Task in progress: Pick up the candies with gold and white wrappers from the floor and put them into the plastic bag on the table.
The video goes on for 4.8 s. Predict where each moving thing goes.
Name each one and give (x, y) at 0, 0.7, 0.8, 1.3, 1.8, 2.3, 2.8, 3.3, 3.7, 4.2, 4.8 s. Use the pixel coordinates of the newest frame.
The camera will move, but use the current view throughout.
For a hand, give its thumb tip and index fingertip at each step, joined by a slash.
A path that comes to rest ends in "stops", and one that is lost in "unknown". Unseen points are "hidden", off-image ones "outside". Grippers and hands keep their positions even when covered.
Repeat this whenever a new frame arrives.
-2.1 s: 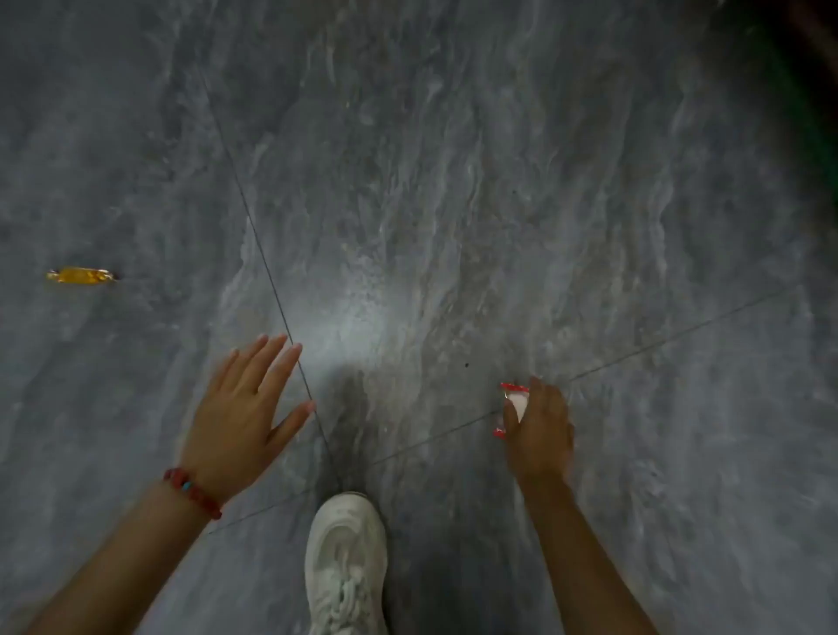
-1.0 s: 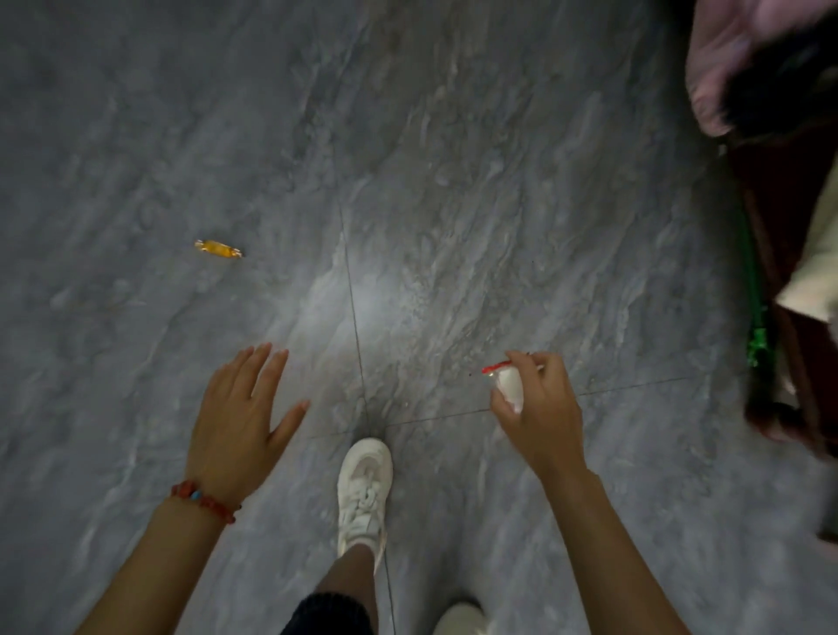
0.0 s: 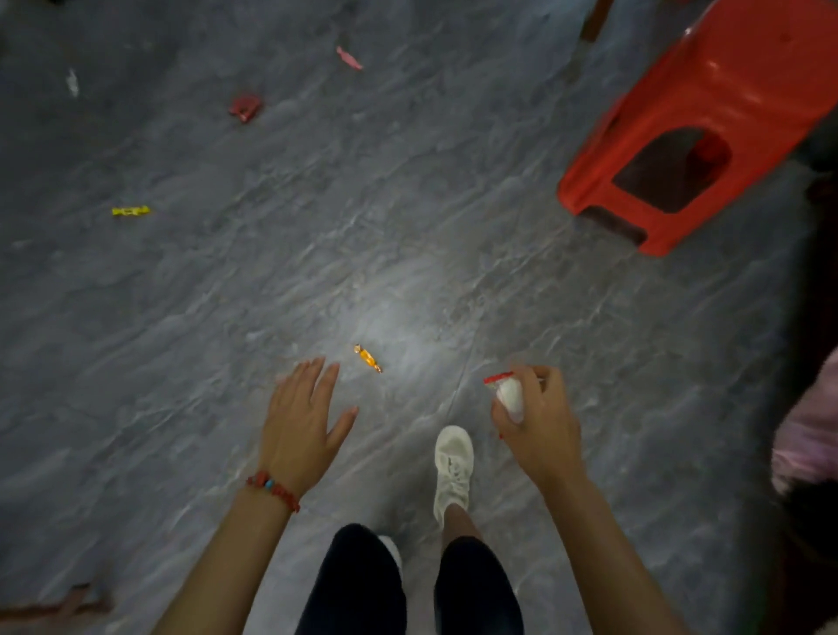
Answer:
white candy in red-edged wrapper: (511, 397) (428, 325) (425, 325) (422, 335) (419, 327) (394, 294) (236, 221) outside outside outside outside
gold-wrapped candy: (368, 357) (368, 357) (368, 357) (367, 354) (360, 343) (291, 315) (7, 305) outside outside outside outside
left hand: (357, 392)/(330, 374) (366, 347)/(353, 347) (369, 348)/(357, 346) (375, 365)/(364, 353) (368, 349)/(359, 337) (297, 316)/(291, 308) (26, 306)/(18, 291) outside outside outside outside
right hand: (492, 402)/(507, 370) (420, 325)/(422, 306) (417, 326)/(418, 309) (413, 335)/(413, 320) (409, 330)/(410, 312) (380, 298)/(380, 270) (206, 230)/(203, 181) outside outside outside outside

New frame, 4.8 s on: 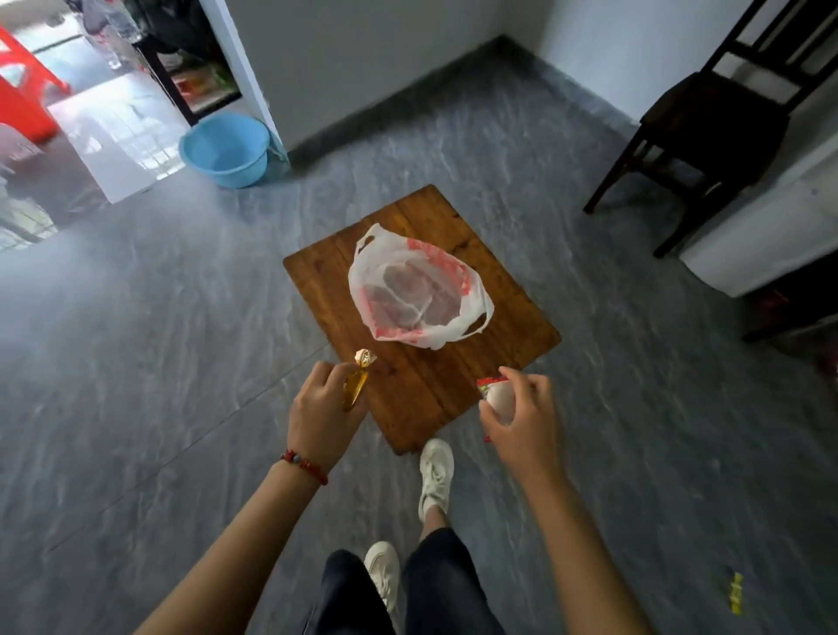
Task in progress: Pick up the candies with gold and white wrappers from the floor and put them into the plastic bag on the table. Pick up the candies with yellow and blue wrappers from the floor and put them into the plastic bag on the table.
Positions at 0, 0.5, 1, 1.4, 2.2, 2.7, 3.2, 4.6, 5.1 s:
white candy in red-edged wrapper: (499, 401) (469, 292) (455, 286) (447, 289) (425, 295) (426, 294) (426, 294) hidden hidden
gold-wrapped candy: (356, 382) (388, 284) (409, 275) (406, 291) (403, 291) (403, 291) (403, 291) hidden hidden
left hand: (364, 397)/(359, 374) (394, 300)/(388, 277) (411, 276)/(410, 265) (411, 288)/(404, 283) (389, 271)/(382, 265) (393, 261)/(383, 254) (429, 271)/(419, 267) outside outside
right hand: (480, 402)/(499, 369) (454, 293)/(468, 272) (441, 283)/(455, 268) (434, 287)/(449, 271) (417, 289)/(436, 279) (434, 273)/(454, 264) (516, 349)/(548, 354) outside outside

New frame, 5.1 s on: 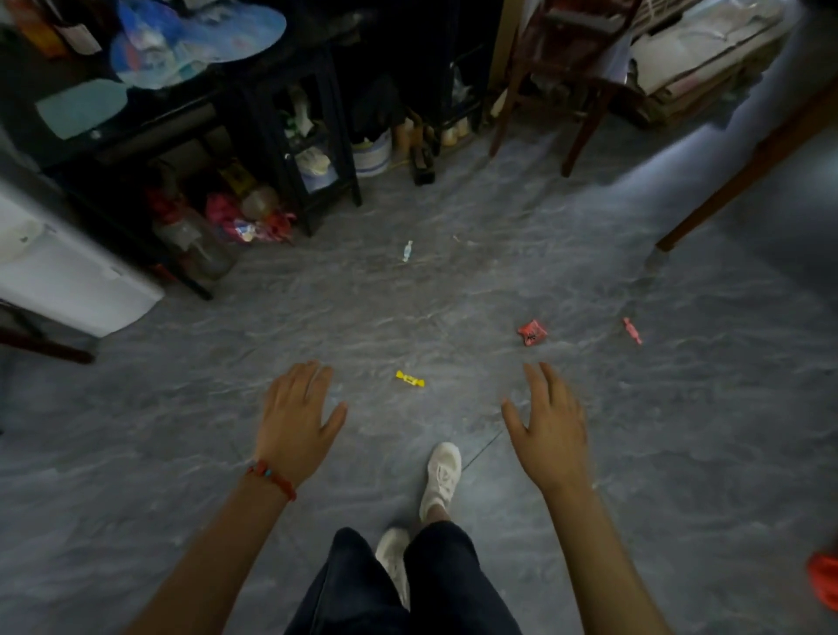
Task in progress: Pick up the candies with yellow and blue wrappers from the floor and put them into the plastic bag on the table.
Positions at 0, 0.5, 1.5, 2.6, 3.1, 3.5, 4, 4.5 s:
yellow-wrapped candy: (410, 380) (410, 380) (406, 376) (446, 332) (511, 302) (529, 256) (498, 174) (488, 183)
left hand: (346, 393)/(323, 382) (364, 316)/(345, 318) (373, 361)/(363, 356) (388, 327)/(378, 320) (416, 271)/(398, 267) (425, 212)/(402, 222) (407, 136)/(393, 148) (418, 171)/(409, 171)
right hand: (502, 393)/(527, 365) (454, 314)/(465, 301) (405, 382)/(407, 370) (442, 334)/(448, 328) (505, 306)/(513, 295) (523, 258)/(533, 248) (492, 172)/(499, 167) (483, 182)/(489, 176)

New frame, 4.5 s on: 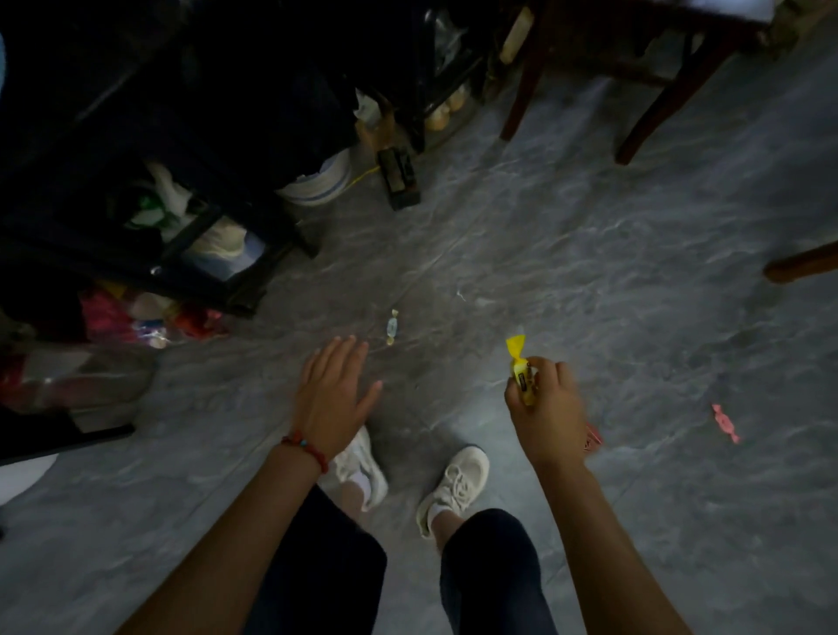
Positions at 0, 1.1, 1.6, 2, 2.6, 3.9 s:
yellow-wrapped candy: (522, 374) (450, 341) (453, 332) (455, 323) (436, 302) (37, 501)
light blue wrapped candy: (392, 326) (395, 322) (402, 316) (389, 306) (293, 298) outside
left hand: (376, 379)/(360, 353) (399, 342)/(394, 320) (403, 321)/(403, 312) (390, 311)/(391, 295) (296, 321)/(293, 288) outside
right hand: (514, 383)/(525, 368) (442, 343)/(450, 338) (447, 336)/(451, 327) (448, 329)/(454, 318) (424, 314)/(437, 292) (47, 544)/outside

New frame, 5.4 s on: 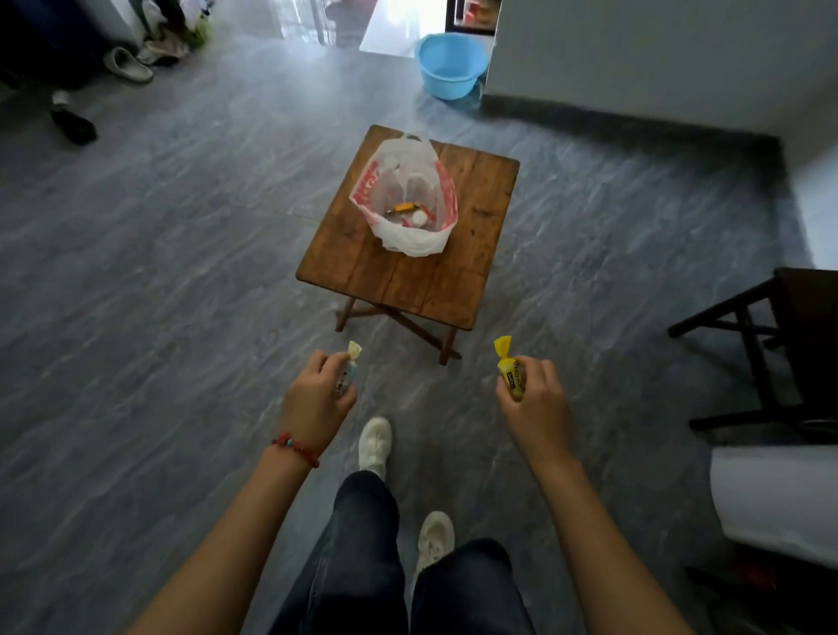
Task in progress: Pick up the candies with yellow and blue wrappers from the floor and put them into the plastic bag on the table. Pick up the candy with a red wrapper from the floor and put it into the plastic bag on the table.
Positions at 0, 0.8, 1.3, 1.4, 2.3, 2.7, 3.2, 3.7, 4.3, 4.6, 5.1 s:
yellow-wrapped candy: (511, 373) (447, 198) (446, 197) (446, 199) (411, 191) (410, 202) (406, 195) (406, 195) (406, 195) hidden hidden
light blue wrapped candy: (347, 373) (367, 192) (403, 203) (405, 206) (400, 212) (400, 212) (400, 212) (400, 212) (400, 212) hidden hidden
left hand: (349, 394)/(349, 365) (369, 201)/(368, 180) (406, 205)/(403, 195) (408, 204)/(404, 195) (373, 188)/(362, 186) (355, 193)/(344, 193) (332, 179)/(321, 185) (264, 189)/(256, 218) (134, 413)/(128, 442) (8, 602)/outside outside
right hand: (499, 382)/(512, 367) (438, 203)/(449, 193) (437, 199)/(446, 191) (437, 201)/(447, 194) (405, 193)/(416, 190) (404, 206)/(417, 200) (392, 172)/(409, 166) (341, 156)/(349, 147) (178, 290)/(158, 270) (50, 431)/(20, 417) outside

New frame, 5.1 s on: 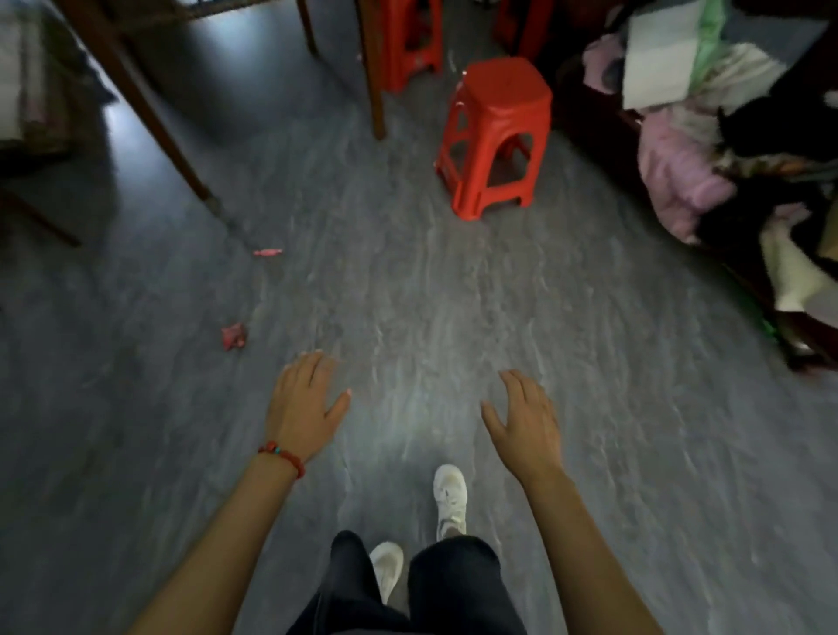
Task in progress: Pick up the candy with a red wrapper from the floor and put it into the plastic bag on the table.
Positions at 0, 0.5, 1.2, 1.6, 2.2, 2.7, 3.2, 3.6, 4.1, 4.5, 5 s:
pinkish-red twist-wrapped candy: (267, 253) (267, 253) (267, 253) (267, 253) (267, 253) (267, 253) (263, 254) (259, 267) (256, 293) (256, 292) (245, 279)
red square candy packet: (234, 336) (234, 336) (234, 336) (234, 336) (234, 336) (234, 336) (234, 336) (234, 336) (235, 333) (237, 333) (214, 300)
left hand: (346, 389)/(326, 375) (308, 305)/(285, 305) (169, 185)/(154, 194) (139, 171)/(126, 191) (153, 218)/(143, 233) (209, 283)/(201, 292) (228, 316)/(220, 325) (226, 321)/(219, 331) (247, 332)/(222, 336) (246, 334)/(225, 336) (228, 301)/(200, 299)
right hand: (484, 399)/(503, 369) (427, 266)/(435, 242) (275, 146)/(281, 127) (223, 116)/(229, 107) (209, 165)/(217, 163) (250, 239)/(249, 230) (260, 256)/(260, 252) (257, 269)/(258, 266) (257, 297)/(253, 292) (256, 295)/(252, 291) (243, 282)/(240, 278)

